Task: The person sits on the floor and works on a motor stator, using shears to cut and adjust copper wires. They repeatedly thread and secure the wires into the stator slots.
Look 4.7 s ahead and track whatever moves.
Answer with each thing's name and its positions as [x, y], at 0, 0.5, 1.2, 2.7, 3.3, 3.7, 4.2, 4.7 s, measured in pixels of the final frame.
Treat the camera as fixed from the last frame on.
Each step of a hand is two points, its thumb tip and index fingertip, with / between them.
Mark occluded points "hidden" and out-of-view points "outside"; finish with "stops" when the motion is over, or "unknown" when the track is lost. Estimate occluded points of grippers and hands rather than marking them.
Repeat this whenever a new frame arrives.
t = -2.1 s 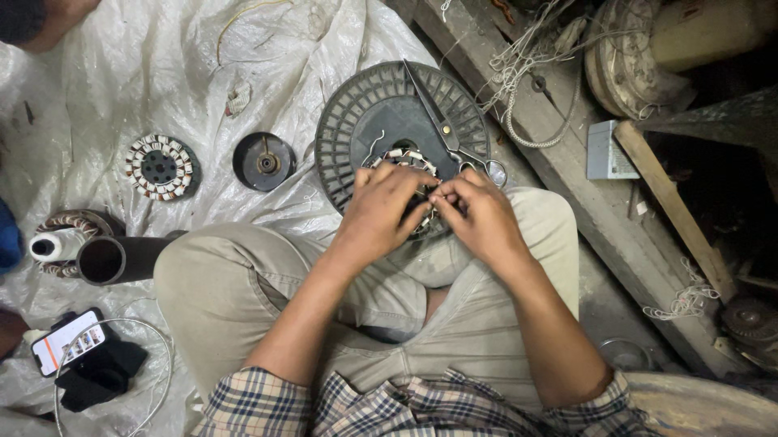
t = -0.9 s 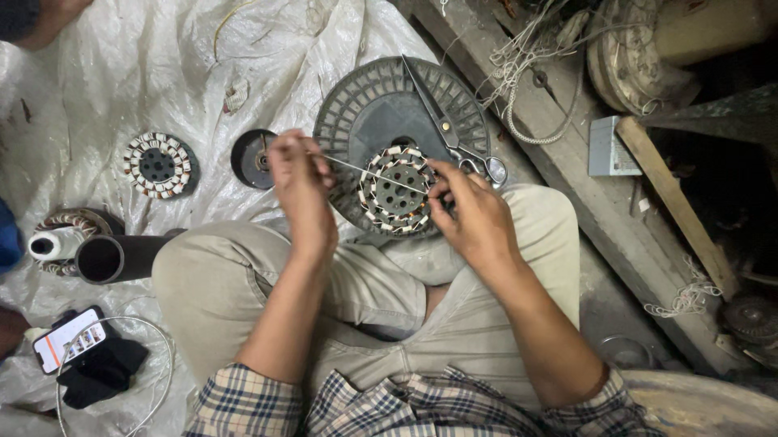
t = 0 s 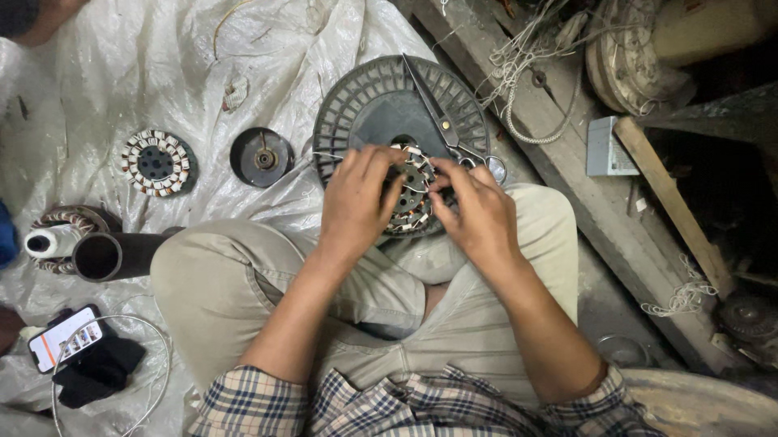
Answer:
white lacing string: [407, 187] [336, 159] [390, 182] [378, 179] [409, 189] [331, 162] [336, 164] [407, 190]
left hand: [403, 181]/[401, 158] [413, 193]/[418, 176] [370, 158]/[347, 126] [365, 165]/[321, 123] [398, 184]/[396, 172] [412, 194]/[411, 182] [417, 210]/[429, 203] [402, 178]/[405, 168]
right hand: [434, 197]/[434, 162] [426, 192]/[428, 155] [432, 205]/[445, 160] [427, 202]/[440, 152] [453, 192]/[465, 145] [429, 199]/[437, 155] [459, 187]/[472, 146] [426, 209]/[430, 176]

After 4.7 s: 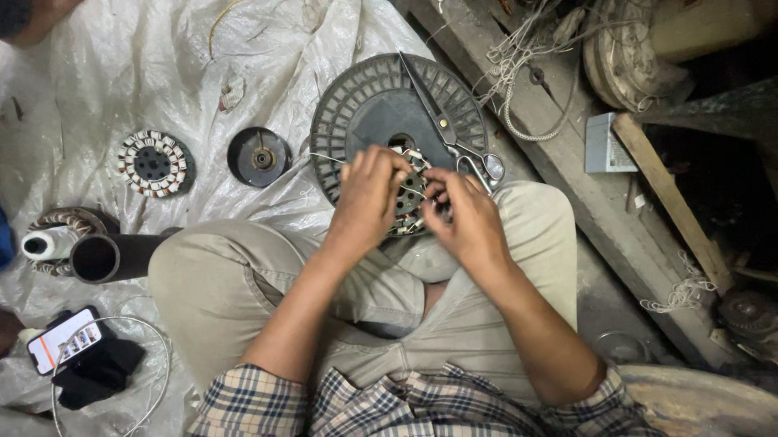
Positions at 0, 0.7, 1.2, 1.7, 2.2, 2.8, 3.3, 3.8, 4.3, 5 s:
white lacing string: [407, 188] [343, 168] [433, 201] [435, 197] [377, 175] [397, 191] [338, 158] stops
left hand: [403, 176]/[405, 166] [427, 193]/[422, 176] [427, 216]/[427, 189] [432, 203]/[422, 192] [291, 142]/[307, 136] [378, 163]/[377, 150] [426, 207]/[425, 198] [402, 178]/[395, 167] [410, 194]/[408, 185] [395, 191]/[402, 181]
right hand: [426, 207]/[430, 174] [425, 214]/[432, 183] [441, 209]/[444, 213] [443, 205]/[447, 207] [433, 208]/[437, 176] [420, 204]/[427, 169] [447, 187]/[462, 155] [432, 203]/[433, 169] [422, 199]/[424, 164] [436, 194]/[442, 159]

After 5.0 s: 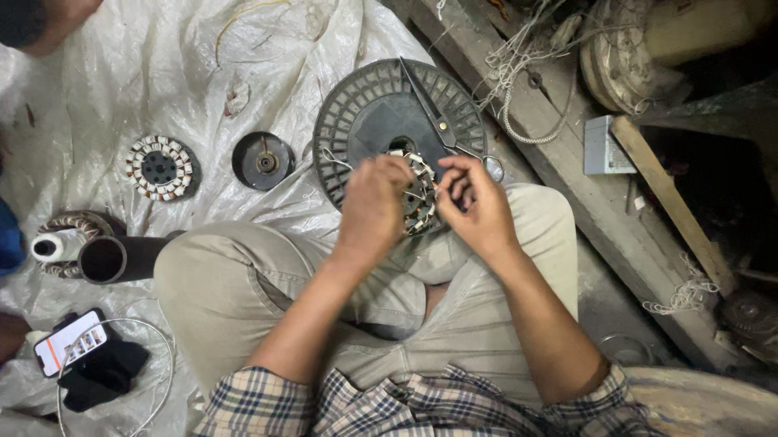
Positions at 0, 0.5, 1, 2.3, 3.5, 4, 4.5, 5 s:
white lacing string: [336, 159] [339, 158] [348, 158] [443, 197] [333, 168] [343, 167] stops
left hand: [397, 191]/[404, 181] [420, 204]/[421, 182] [416, 184]/[411, 173] [435, 219]/[436, 180] [407, 183]/[404, 172] [419, 200]/[418, 189] [414, 195]/[413, 181] [414, 195]/[413, 180]
right hand: [437, 194]/[443, 160] [430, 191]/[434, 168] [422, 211]/[426, 180] [461, 191]/[454, 197] [441, 179]/[447, 175] [437, 194]/[440, 185] [425, 197]/[434, 195] [430, 201]/[437, 179]

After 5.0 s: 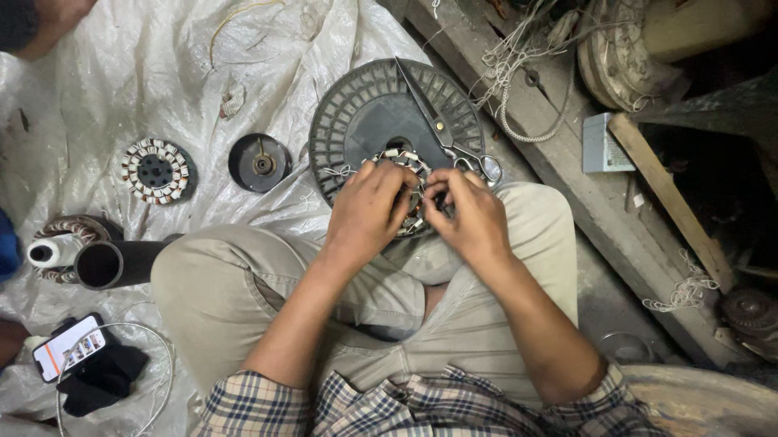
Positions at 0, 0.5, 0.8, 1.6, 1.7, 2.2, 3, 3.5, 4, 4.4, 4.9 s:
white lacing string: [339, 172] [354, 170] [412, 191] [417, 179] [423, 189] [413, 188] [405, 182] [368, 166] [338, 163] [409, 188] [341, 164]
left hand: [411, 196]/[409, 181] [419, 197]/[419, 193] [407, 183]/[401, 168] [422, 193]/[408, 176] [419, 194]/[408, 173] [399, 172]/[396, 164] [376, 161]/[373, 161] [297, 148]/[250, 134] [424, 203]/[423, 185] [399, 174]/[397, 166] [427, 198]/[420, 189]
right hand: [427, 202]/[434, 179] [439, 197]/[441, 170] [425, 208]/[423, 184] [429, 204]/[424, 175] [435, 202]/[433, 166] [438, 199]/[436, 173] [428, 201]/[430, 170] [425, 198]/[429, 162] [446, 183]/[462, 138] [426, 201]/[426, 175] [440, 191]/[444, 160]

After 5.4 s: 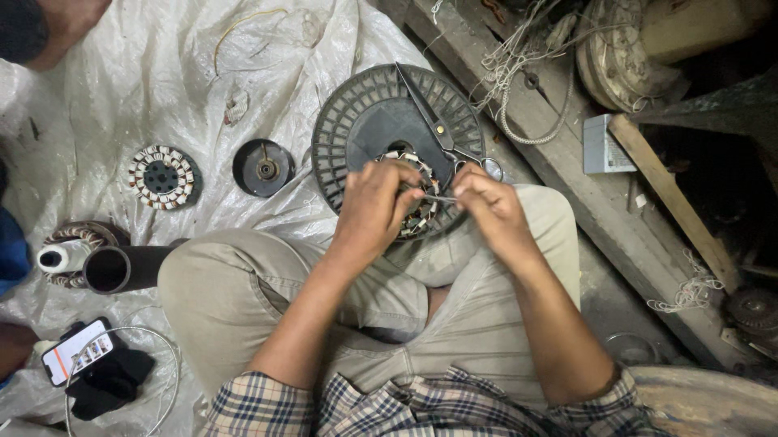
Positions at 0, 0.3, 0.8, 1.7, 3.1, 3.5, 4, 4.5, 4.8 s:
white lacing string: [440, 198] [451, 202] [365, 182] [408, 194] [424, 198] [418, 183] [367, 181] [328, 170] [410, 192]
left hand: [423, 196]/[414, 179] [436, 205]/[428, 200] [279, 140]/[289, 138] [402, 174]/[394, 167] [427, 212]/[424, 182] [367, 173]/[376, 168] [244, 143]/[187, 117] [421, 203]/[418, 195] [403, 170]/[396, 162]
right hand: [458, 193]/[455, 202] [474, 193]/[474, 210] [433, 204]/[433, 176] [434, 196]/[435, 172] [439, 203]/[432, 182] [469, 196]/[485, 152] [428, 201]/[428, 167] [445, 187]/[449, 163] [426, 205]/[425, 181]

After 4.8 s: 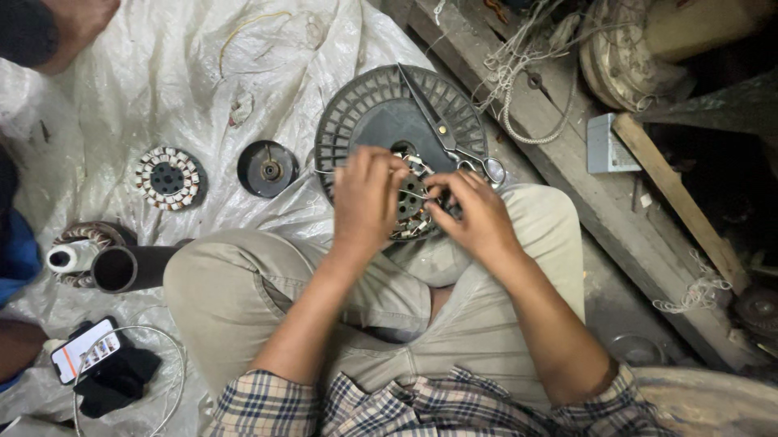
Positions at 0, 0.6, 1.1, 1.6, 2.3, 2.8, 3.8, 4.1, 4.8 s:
white lacing string: [413, 194] [337, 181] [442, 210] [387, 187] [391, 191] [327, 172] [434, 194] [499, 184] [365, 187]
left hand: [405, 173]/[399, 164] [426, 204]/[422, 194] [431, 214]/[427, 196] [300, 143]/[318, 152] [363, 158]/[358, 133] [411, 186]/[417, 163] [409, 196]/[427, 182] [416, 195]/[415, 188] [200, 153]/[161, 137]
right hand: [429, 207]/[428, 183] [437, 206]/[441, 183] [453, 206]/[458, 223] [453, 199]/[454, 186] [418, 204]/[420, 194] [428, 202]/[436, 183] [447, 203]/[455, 213] [606, 177]/[572, 215] [434, 193]/[434, 179]

